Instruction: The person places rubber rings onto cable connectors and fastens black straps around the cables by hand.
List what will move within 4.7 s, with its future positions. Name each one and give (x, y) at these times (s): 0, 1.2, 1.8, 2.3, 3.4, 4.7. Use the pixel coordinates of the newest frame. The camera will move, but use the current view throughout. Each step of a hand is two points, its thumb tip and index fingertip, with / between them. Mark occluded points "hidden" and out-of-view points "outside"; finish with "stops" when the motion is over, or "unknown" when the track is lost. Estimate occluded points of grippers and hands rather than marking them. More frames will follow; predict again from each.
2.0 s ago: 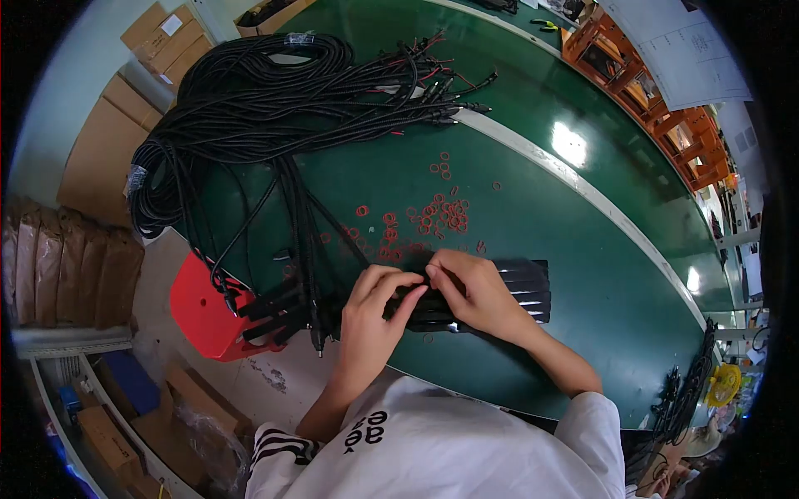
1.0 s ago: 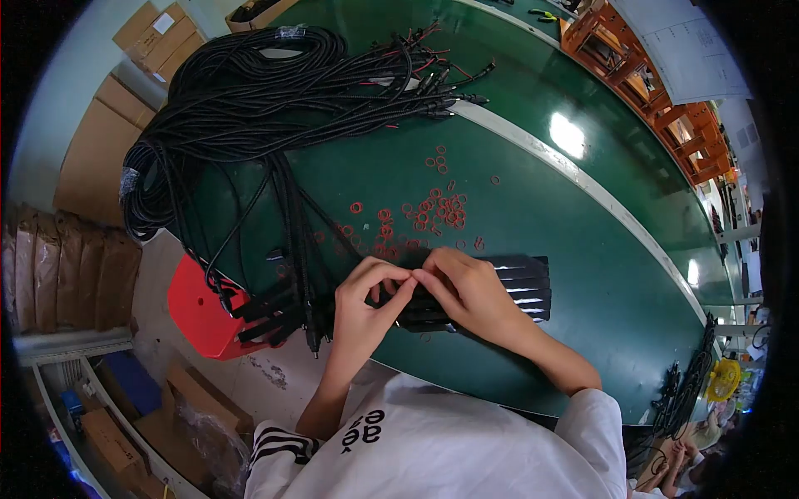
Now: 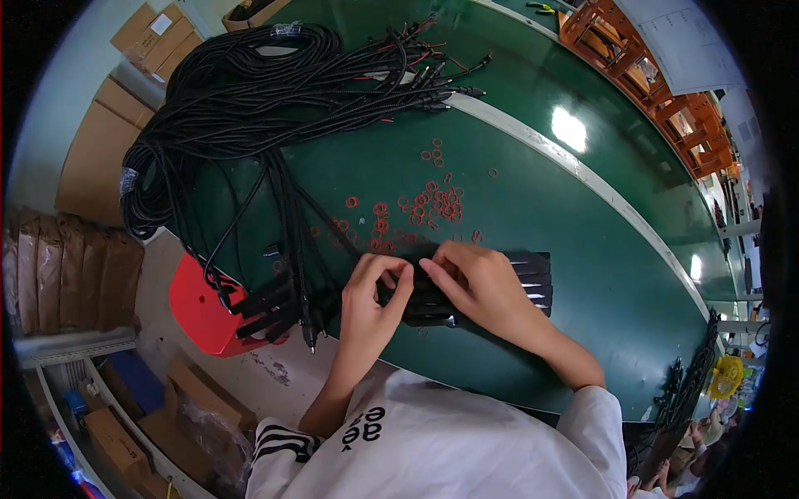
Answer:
left hand: (409, 276)/(403, 271) (413, 276)/(411, 264) (412, 276)/(411, 265) (415, 282)/(414, 268) (419, 282)/(411, 276) (419, 288)/(410, 283)

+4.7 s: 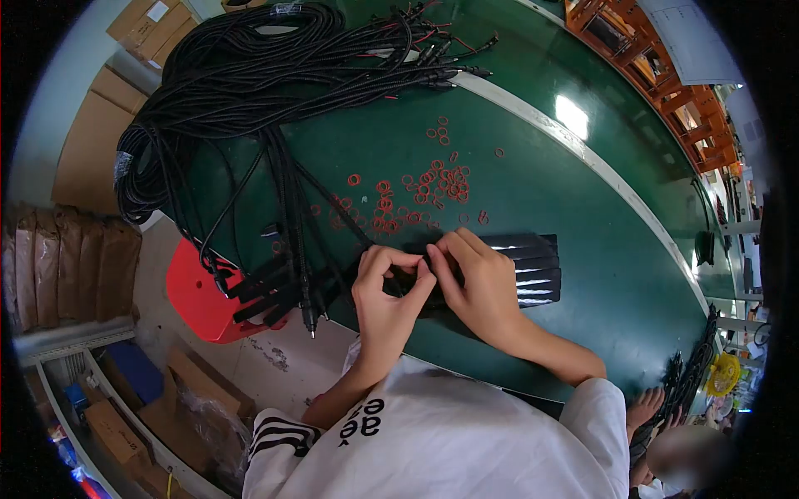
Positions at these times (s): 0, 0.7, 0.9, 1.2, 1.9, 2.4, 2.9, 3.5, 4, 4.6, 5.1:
black hook-and-loop strap: hidden hidden hidden hidden hidden (469, 260) (720, 215) (545, 234) (564, 214) (583, 480) (653, 488)
black cable with barrel connector: (447, 69) (447, 69) (447, 69) (447, 69) (447, 69) (447, 69) (447, 69) (447, 69) (447, 69) (456, 98) (493, 104)
left hand: (425, 269)/(415, 264) (414, 273)/(412, 261) (414, 275)/(411, 263) (419, 274)/(411, 264) (425, 268)/(419, 261) (445, 282)/(458, 259) (447, 281)/(462, 252) (530, 261)/(533, 287) (391, 85)/(375, 69) (442, 106)/(435, 91) (509, 115)/(507, 96)
right hand: (434, 253)/(448, 257) (435, 276)/(439, 261) (436, 274)/(439, 264) (437, 273)/(439, 267) (437, 262)/(452, 261) (480, 257)/(489, 257) (712, 212)/(696, 216) (561, 239)/(549, 244) (592, 168)/(577, 170) (667, 449)/(665, 463) (696, 415)/(682, 429)

